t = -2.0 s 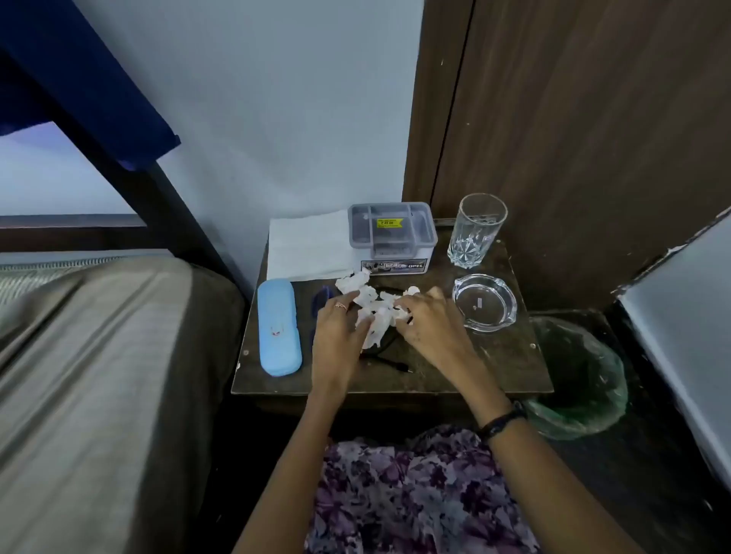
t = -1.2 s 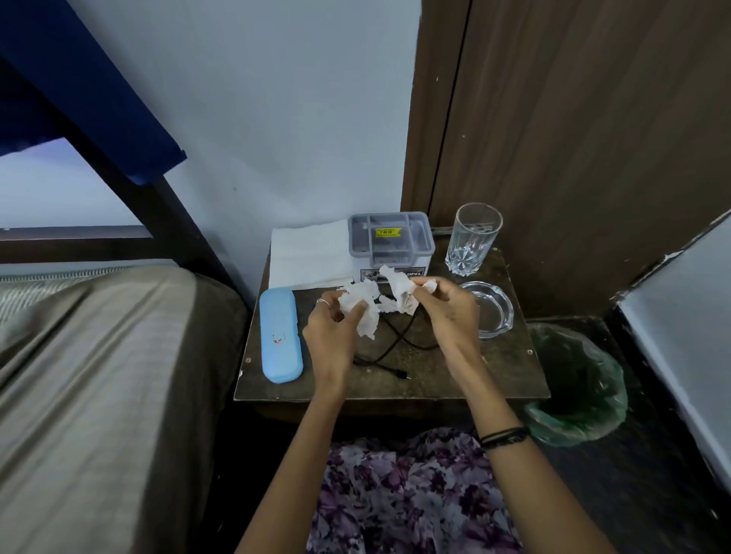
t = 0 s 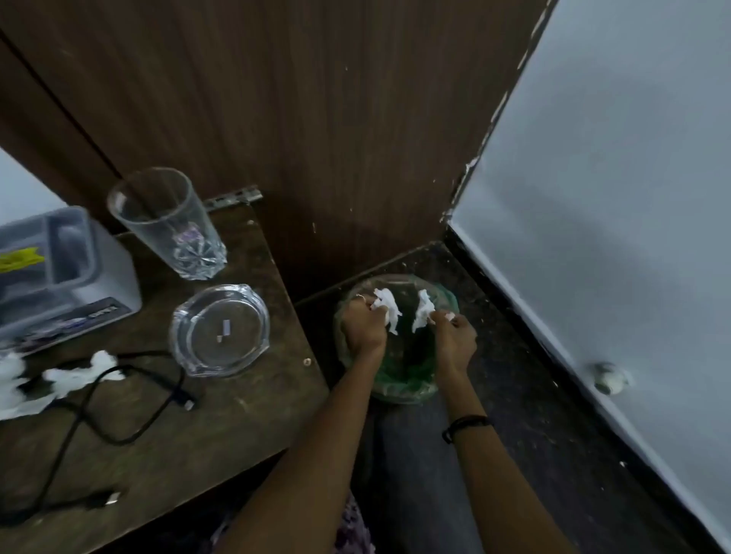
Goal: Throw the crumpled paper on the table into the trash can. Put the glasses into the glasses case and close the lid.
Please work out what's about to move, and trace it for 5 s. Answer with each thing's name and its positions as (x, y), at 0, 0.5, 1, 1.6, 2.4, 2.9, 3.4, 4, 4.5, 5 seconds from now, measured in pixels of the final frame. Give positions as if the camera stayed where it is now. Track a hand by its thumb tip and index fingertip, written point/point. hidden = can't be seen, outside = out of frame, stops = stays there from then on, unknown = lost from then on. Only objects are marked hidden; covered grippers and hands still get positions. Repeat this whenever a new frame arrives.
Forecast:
torn white paper scrap: (14, 386) (14, 386) (14, 386) (42, 377) (157, 304) (407, 306) hidden hidden hidden hidden
torn white paper scrap: (82, 375) (82, 375) (82, 375) (85, 376) (232, 287) (423, 302) hidden hidden hidden hidden
left hand: (384, 307)/(381, 305) (396, 299)/(404, 295) (215, 384)/(212, 375) outside (119, 336)/(82, 355) (384, 305)/(388, 302) (399, 314)/(405, 312) (159, 391)/(162, 349) outside outside
right hand: (437, 311)/(436, 315) (432, 318)/(423, 317) (254, 331)/(238, 331) (51, 382)/(61, 354) (192, 289)/(189, 293) (426, 312)/(417, 300) (422, 312)/(416, 313) (169, 350)/(169, 292) outside outside

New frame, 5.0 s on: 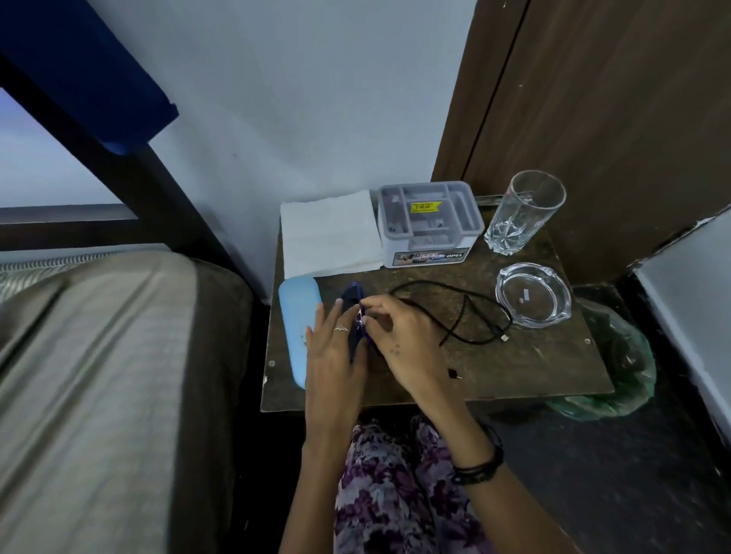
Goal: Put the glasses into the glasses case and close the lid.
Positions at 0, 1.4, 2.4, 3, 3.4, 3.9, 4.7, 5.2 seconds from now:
light blue glasses case: (298, 326) (464, 309) (464, 302) (378, 272) (342, 263) (334, 253) (427, 299) (440, 301)
blue sunglasses: (354, 316) (354, 316) (354, 316) (354, 316) (353, 331) (394, 329) (425, 306) (433, 315)
left hand: (361, 336)/(356, 300) (451, 348)/(419, 285) (446, 343)/(408, 267) (364, 318)/(323, 249) (329, 304)/(295, 244) (321, 294)/(288, 243) (407, 341)/(385, 274) (409, 340)/(380, 290)
right hand: (365, 316)/(359, 300) (489, 333)/(487, 271) (517, 234)/(509, 228) (437, 289)/(422, 282) (346, 323)/(361, 339) (406, 337)/(404, 339) (462, 292)/(441, 291) (504, 272)/(486, 259)

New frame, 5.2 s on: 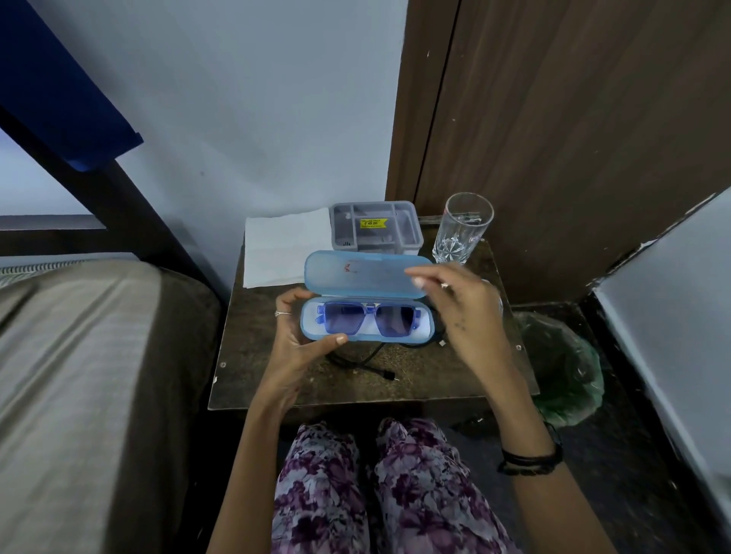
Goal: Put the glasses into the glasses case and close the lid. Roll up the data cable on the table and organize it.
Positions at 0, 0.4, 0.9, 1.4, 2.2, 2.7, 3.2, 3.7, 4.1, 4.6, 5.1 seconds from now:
light blue glasses case: (368, 304) (366, 307) (360, 298) (374, 300) (346, 306) (273, 320) (268, 318) (271, 324) stops
black data cable: (363, 359) (363, 359) (363, 359) (363, 359) (363, 359) (363, 359) (363, 359) (363, 359) (380, 346) (386, 360) (404, 367)
left hand: (343, 340)/(317, 294) (346, 346)/(312, 281) (342, 323)/(314, 281) (354, 326)/(335, 271) (320, 321)/(309, 283) (261, 317)/(256, 300) (262, 326)/(253, 304) (333, 340)/(337, 334) (342, 356)/(341, 352) (341, 363)/(334, 365) (343, 323)/(360, 327)
right hand: (420, 278)/(406, 267) (434, 274)/(427, 254) (425, 303)/(420, 276) (409, 320)/(410, 270) (386, 331)/(377, 286) (287, 364)/(268, 340) (278, 365)/(288, 313) (376, 354)/(370, 345) (379, 366)/(373, 353) (366, 361)/(379, 338) (399, 314)/(370, 295)

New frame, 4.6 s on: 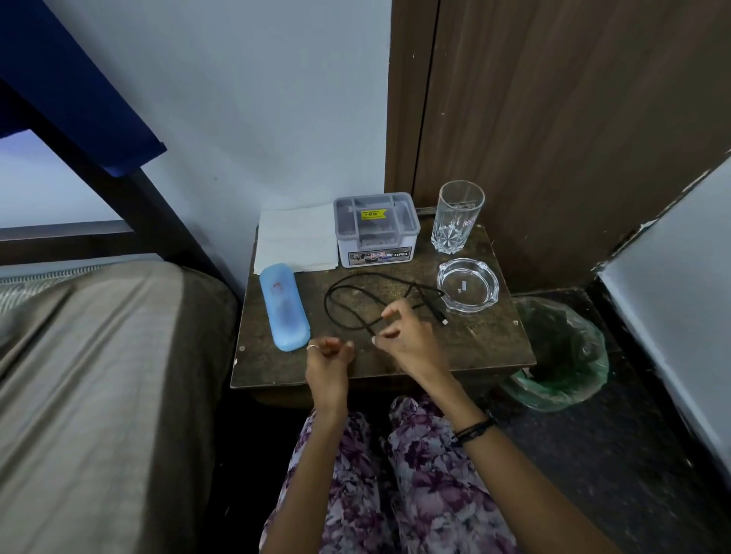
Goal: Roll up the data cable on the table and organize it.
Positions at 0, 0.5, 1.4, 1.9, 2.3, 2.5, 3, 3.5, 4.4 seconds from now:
black data cable: (375, 304) (369, 283) (368, 250) (376, 234) (368, 222) (377, 211) (385, 222) (397, 226) (402, 219)
left hand: (348, 341)/(342, 343) (348, 302)/(363, 305) (358, 212)/(365, 192) (363, 213)/(392, 233) (358, 192)/(356, 163) (376, 220)/(388, 223) (375, 207)/(413, 213) (384, 237)/(395, 253) (393, 233)/(402, 253)
right hand: (371, 338)/(381, 317) (396, 289)/(370, 273) (370, 260)/(370, 269) (392, 201)/(383, 200) (363, 251)/(367, 273) (382, 242)/(384, 245) (394, 229)/(377, 245) (387, 248)/(392, 249) (394, 247)/(397, 247)

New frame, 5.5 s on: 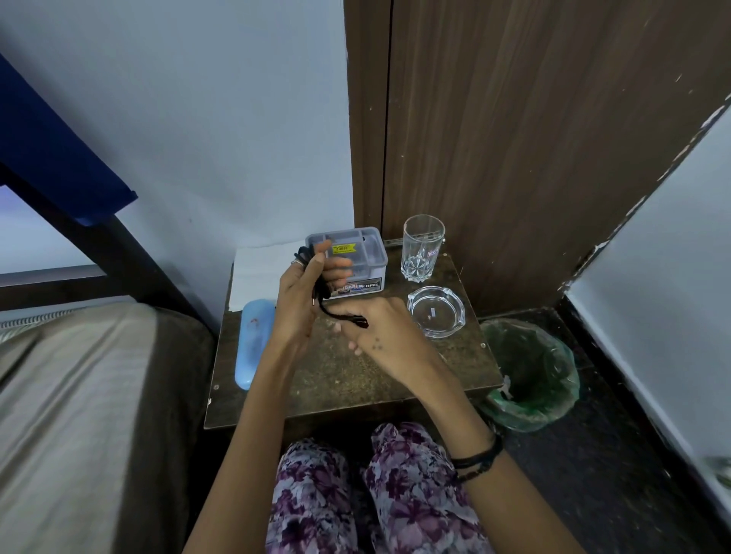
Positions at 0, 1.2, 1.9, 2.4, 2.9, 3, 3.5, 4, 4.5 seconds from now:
black data cable: (320, 288) (368, 326) (371, 318) (368, 315) (369, 323) (369, 324) (369, 337) (369, 327) (377, 336)
left hand: (321, 253)/(336, 242) (384, 316)/(371, 337) (360, 299)/(365, 301) (367, 301)/(367, 300) (363, 300)/(370, 294) (362, 301)/(370, 297) (367, 300)/(373, 308) (359, 302)/(372, 285) (370, 302)/(383, 291)
right hand: (336, 322)/(322, 304) (361, 289)/(365, 288) (382, 299)/(374, 303) (369, 307)/(372, 295) (363, 324)/(359, 293) (356, 327)/(356, 289) (373, 331)/(364, 325) (379, 322)/(369, 317) (379, 329)/(382, 329)

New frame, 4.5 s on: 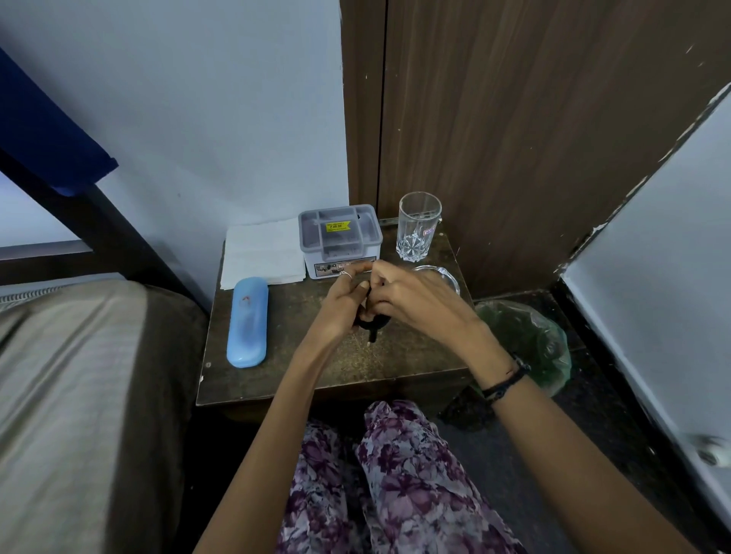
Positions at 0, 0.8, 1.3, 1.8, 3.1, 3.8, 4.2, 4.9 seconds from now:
black data cable: (370, 314) (363, 296) (371, 296) (381, 297) (377, 304) (363, 312) (364, 311) (383, 312)
left hand: (363, 280)/(377, 268) (356, 284)/(352, 250) (368, 291)/(367, 245) (368, 309)/(378, 252) (364, 311)/(376, 304) (351, 320)/(360, 308) (358, 317)/(366, 306) (348, 320)/(364, 315)
right hand: (372, 307)/(376, 307) (361, 297)/(369, 288) (370, 301)/(369, 296) (380, 299)/(376, 296) (386, 306)/(383, 305) (383, 302)/(381, 291) (380, 297)/(374, 285) (382, 297)/(382, 276)

